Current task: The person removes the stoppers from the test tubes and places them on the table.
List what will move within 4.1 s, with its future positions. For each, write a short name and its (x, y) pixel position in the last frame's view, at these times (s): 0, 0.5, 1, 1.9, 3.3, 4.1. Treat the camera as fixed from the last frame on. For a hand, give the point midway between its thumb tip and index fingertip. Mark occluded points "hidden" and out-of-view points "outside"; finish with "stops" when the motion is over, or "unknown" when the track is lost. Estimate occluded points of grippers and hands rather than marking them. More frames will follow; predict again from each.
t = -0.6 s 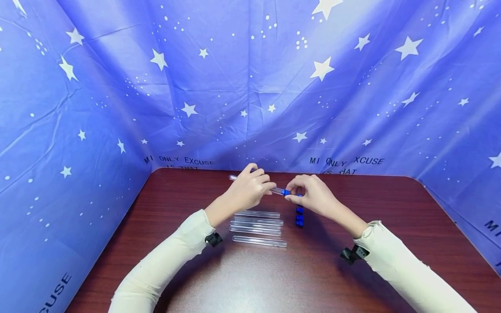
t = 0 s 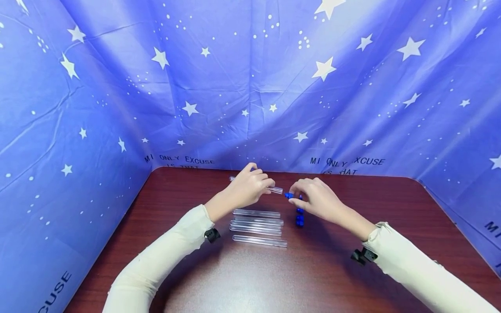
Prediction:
clear test tube: (257, 185) (257, 192) (257, 199) (256, 205) stops
blue stopper: (290, 196) (296, 213) (298, 224) stops
left hand: (279, 188) (279, 195) (277, 203) (275, 208) stops
right hand: (298, 199) (306, 217) (308, 227) stops

